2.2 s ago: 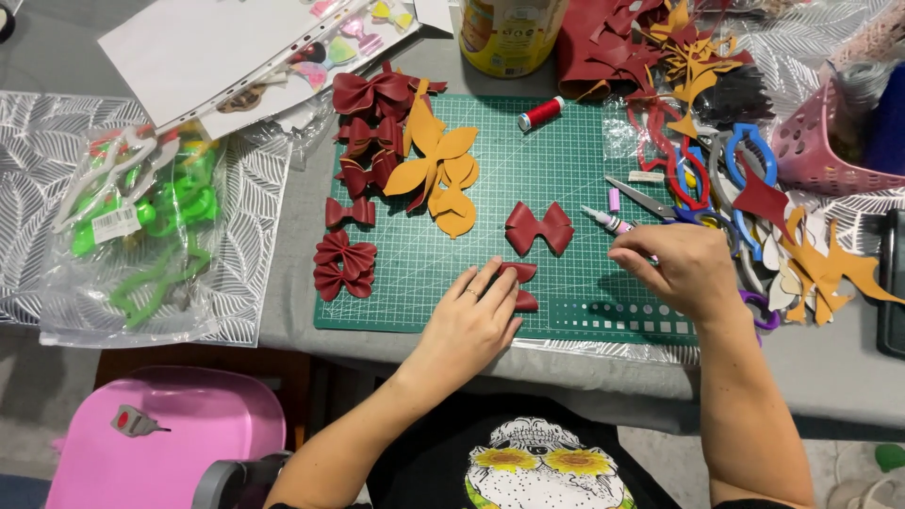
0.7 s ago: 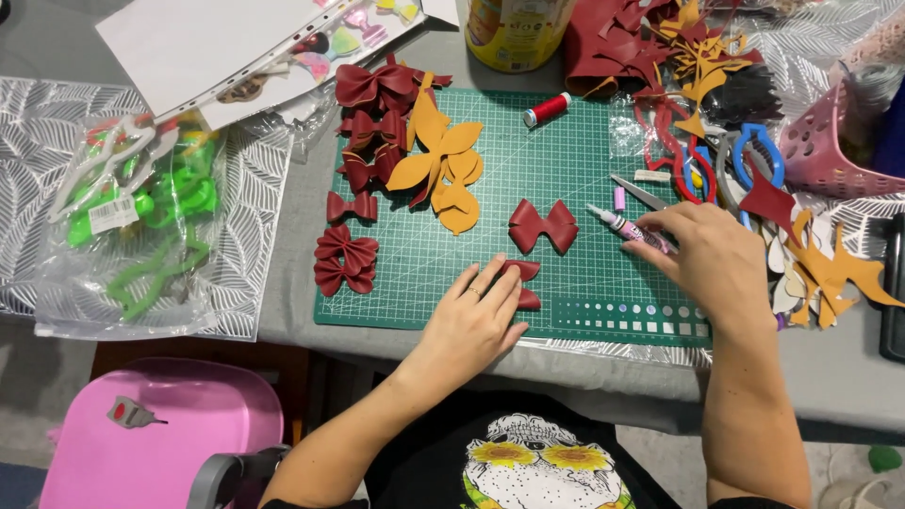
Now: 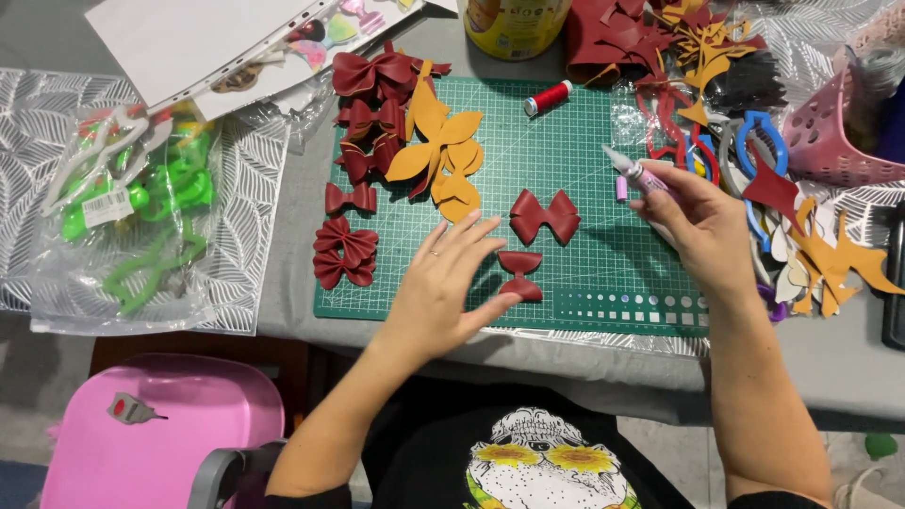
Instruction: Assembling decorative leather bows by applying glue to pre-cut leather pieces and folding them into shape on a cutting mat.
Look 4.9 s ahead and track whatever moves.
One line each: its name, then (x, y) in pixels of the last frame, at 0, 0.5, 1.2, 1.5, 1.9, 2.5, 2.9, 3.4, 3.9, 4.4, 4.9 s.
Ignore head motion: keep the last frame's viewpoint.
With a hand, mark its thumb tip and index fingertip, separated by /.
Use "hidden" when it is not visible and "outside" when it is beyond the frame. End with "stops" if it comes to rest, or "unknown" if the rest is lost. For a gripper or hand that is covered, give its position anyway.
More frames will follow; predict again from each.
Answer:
pink glue tube: (643, 177) (617, 174) (577, 187) (576, 187) (576, 188) (646, 171) (666, 234) (655, 254) hidden hidden hidden
small folded red leather bow: (520, 276) (520, 276) (520, 276) (520, 276) (520, 276) (520, 276) (518, 278) (520, 267) (551, 217) stops
left hand: (523, 304)/(509, 246) (601, 298)/(560, 211) (607, 299)/(556, 224) (606, 299)/(557, 224) (605, 300)/(558, 226) (576, 312)/(552, 246) (534, 312)/(521, 274) (504, 269)/(516, 260) (541, 214)/(548, 207) (541, 199)/(534, 207) (537, 206)/(524, 224)
right hand: (648, 198)/(644, 168) (646, 167)/(648, 162) (600, 181)/(612, 170) (596, 183)/(609, 172) (598, 183)/(612, 173) (682, 164)/(676, 169) (698, 246)/(710, 231) (690, 275)/(697, 259) (578, 220)/(586, 178) (568, 207)/(572, 175) (566, 215)/(569, 190)

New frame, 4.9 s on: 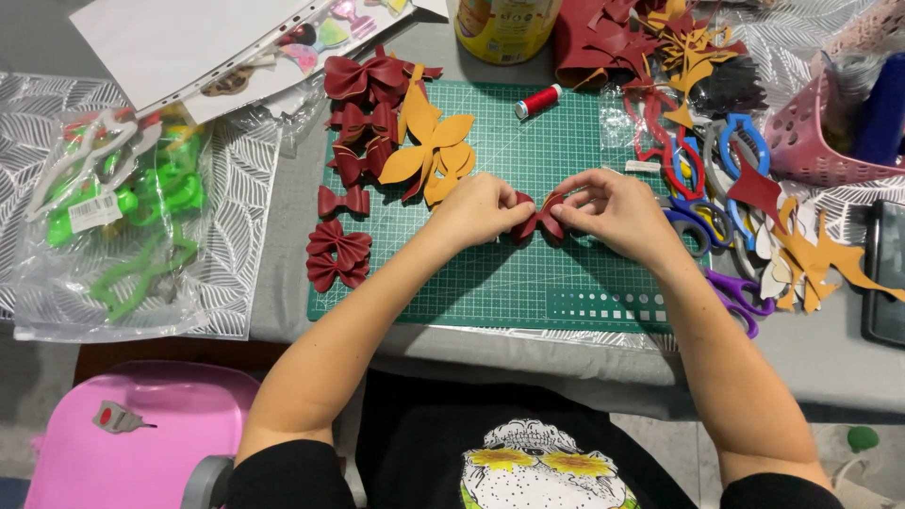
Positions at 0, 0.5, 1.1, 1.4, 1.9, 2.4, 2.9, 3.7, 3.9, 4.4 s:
small folded red leather bow: (539, 213) (537, 215) (536, 216) (535, 217) (537, 214) (537, 215) (538, 276) stops
wide double-loop red leather bow: (537, 223) (537, 223) (536, 224) (535, 224) (537, 216) (539, 222) (537, 276) stops
left hand: (527, 208)/(514, 225) (524, 213)/(509, 229) (528, 212)/(509, 226) (531, 213)/(515, 199) (536, 250)/(537, 217) (526, 254)/(538, 217) (528, 325)/(535, 278) (544, 330)/(534, 273) stops
right hand: (555, 216)/(557, 191) (553, 215)/(555, 191) (553, 216)/(556, 195) (550, 219)/(554, 205) (561, 238)/(546, 222) (545, 243)/(537, 220) (551, 306)/(537, 276) (546, 300)/(538, 276) (547, 299)/(539, 273) (453, 163)/(450, 164)

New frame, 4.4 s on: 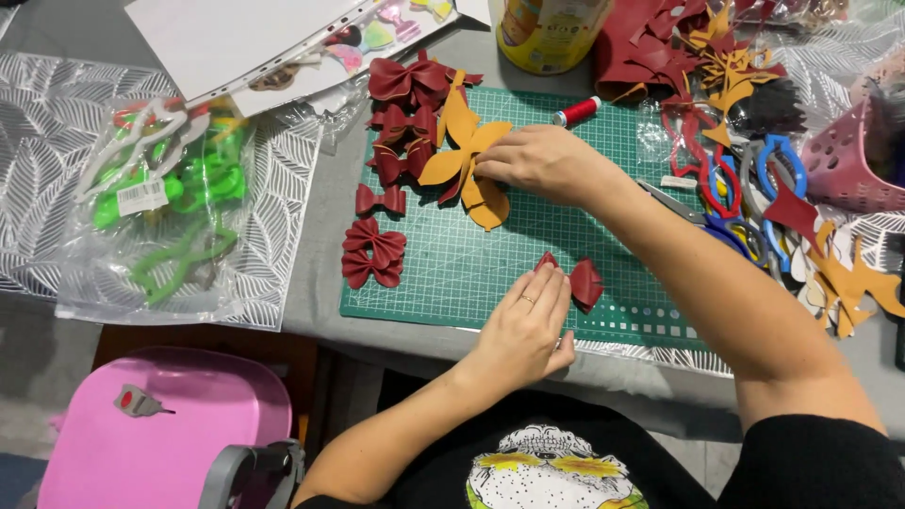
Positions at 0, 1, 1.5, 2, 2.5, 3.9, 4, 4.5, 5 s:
pink glue tube: (709, 266) (709, 266) (709, 266) (697, 253) (697, 174) (620, 173) (619, 173) (635, 173) (709, 196)
left hand: (572, 336)/(569, 282) (567, 333)/(571, 280) (571, 327)/(573, 282) (560, 245)/(559, 232) (559, 251)/(568, 227) (548, 254)/(560, 232) (549, 254)/(561, 232) (548, 254)/(560, 232) (568, 285)/(567, 236)
right hand: (491, 168)/(488, 169) (580, 290)/(573, 274) (584, 308)/(574, 278) (669, 266)/(679, 242) (674, 190)/(682, 164) (623, 187)/(631, 178) (623, 187)/(631, 178) (631, 188)/(641, 182) (742, 210)/(753, 205)

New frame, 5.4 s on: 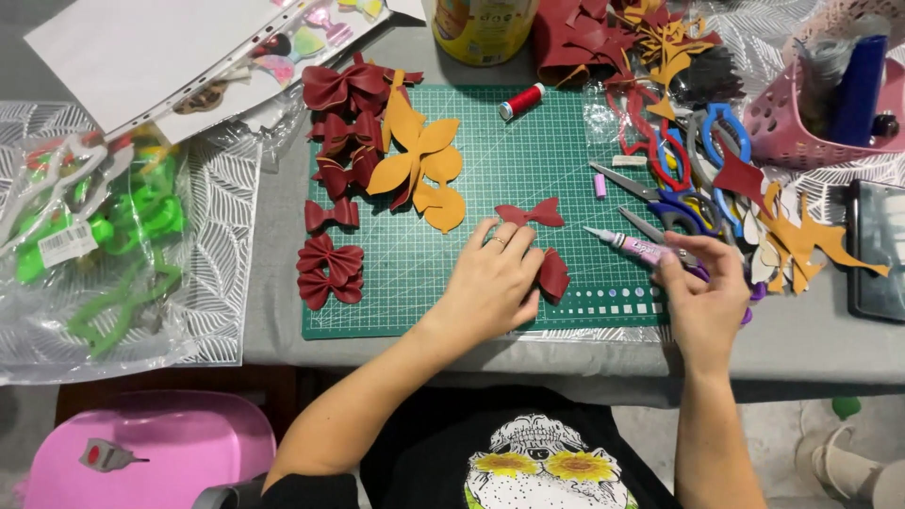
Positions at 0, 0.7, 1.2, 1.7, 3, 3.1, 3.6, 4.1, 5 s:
small folded red leather bow: (542, 274) (548, 253) (544, 218) (545, 198) (530, 213) stops
wide double-loop red leather bow: (543, 277) (548, 256) (544, 222) (545, 201) (530, 216) stops
left hand: (540, 287)/(529, 262) (547, 273)/(543, 233) (545, 230)/(541, 219) (543, 203)/(535, 198) (520, 215)/(508, 228) (520, 216)/(507, 227) (521, 219)/(509, 225) (525, 219)/(511, 221) (521, 203)/(487, 180)
right hand: (669, 255)/(683, 243) (555, 265)/(556, 217) (557, 228)/(560, 188) (557, 200)/(559, 167) (542, 210)/(545, 186) (542, 209)/(545, 184) (540, 210)/(543, 185) (538, 214)/(543, 187) (542, 216)/(557, 191)

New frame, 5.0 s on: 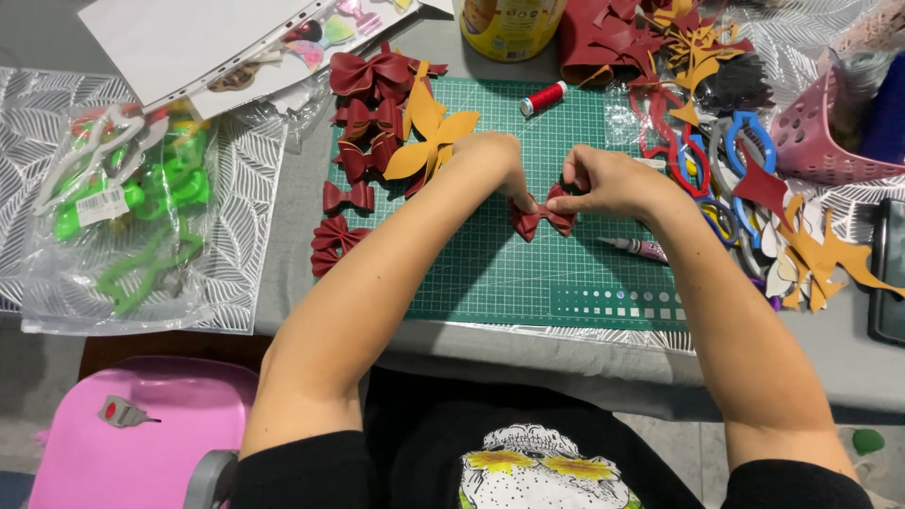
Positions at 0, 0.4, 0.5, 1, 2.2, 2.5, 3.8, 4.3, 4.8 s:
small folded red leather bow: (543, 212) (542, 213) (543, 212) (543, 213) (544, 211) (544, 211) (552, 182) (557, 183) (568, 177)
wide double-loop red leather bow: (543, 215) (542, 216) (543, 215) (543, 216) (544, 214) (544, 214) (552, 182) (557, 180) (568, 175)
left hand: (535, 199)/(503, 174) (535, 202)/(508, 175) (537, 202)/(509, 174) (533, 198)/(510, 173) (532, 200)/(511, 172) (533, 207)/(511, 177) (547, 198)/(542, 154) (554, 202)/(547, 154) (562, 212)/(551, 156)
right hand: (554, 213)/(571, 189) (553, 215)/(569, 193) (553, 215)/(568, 192) (553, 214)/(570, 196) (554, 210)/(569, 192) (553, 211)/(569, 184) (613, 157)/(617, 136) (589, 180)/(586, 144) (578, 189)/(589, 149)

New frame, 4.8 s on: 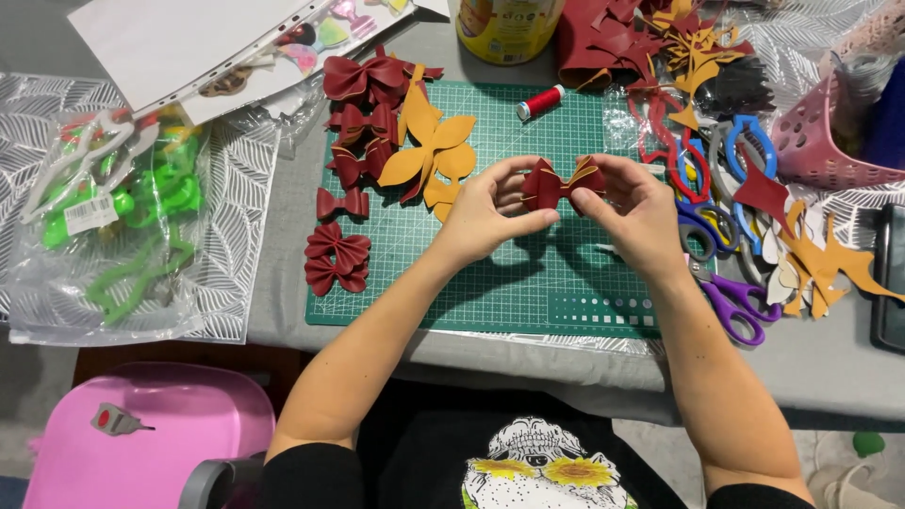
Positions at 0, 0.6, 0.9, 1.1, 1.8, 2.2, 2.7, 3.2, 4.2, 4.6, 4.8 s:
pink glue tube: (611, 249) (611, 249) (611, 249) (611, 249) (611, 249) (611, 249) (611, 249) (611, 249) (667, 239) (660, 257) (676, 253)
small folded red leather bow: (564, 185) (558, 191) (555, 193) (553, 196) (549, 194) (500, 81) (464, 92) stops
wide double-loop red leather bow: (564, 184) (558, 188) (555, 190) (553, 193) (549, 193) (501, 82) (464, 93) stops
flat red leather bow-tail piece: (564, 178) (558, 184) (555, 186) (553, 189) (549, 190) hidden hidden hidden hidden hidden hidden
yellow four-petal leather cutout: (427, 147) (427, 147) (427, 147) (427, 147) (427, 147) (427, 147) (430, 146) (465, 120) (535, 227) stops
left hand: (558, 222)/(547, 164) (557, 208)/(550, 195) (555, 209)/(547, 202) (552, 211)/(545, 203) (546, 211)/(541, 199) (403, 121)/(389, 87) (448, 169)/(401, 147) (492, 144)/(471, 136) (523, 238)/(510, 194) (551, 310)/(562, 244) (545, 313)/(564, 244)
right hand: (574, 198)/(586, 157) (561, 204)/(575, 171) (560, 205)/(573, 174) (557, 207)/(571, 175) (555, 206)/(571, 176) (502, 87)/(513, 52) (466, 91)/(471, 70) (545, 161)/(543, 140) (662, 256)/(669, 239) (673, 264)/(668, 238) (693, 257)/(702, 245)

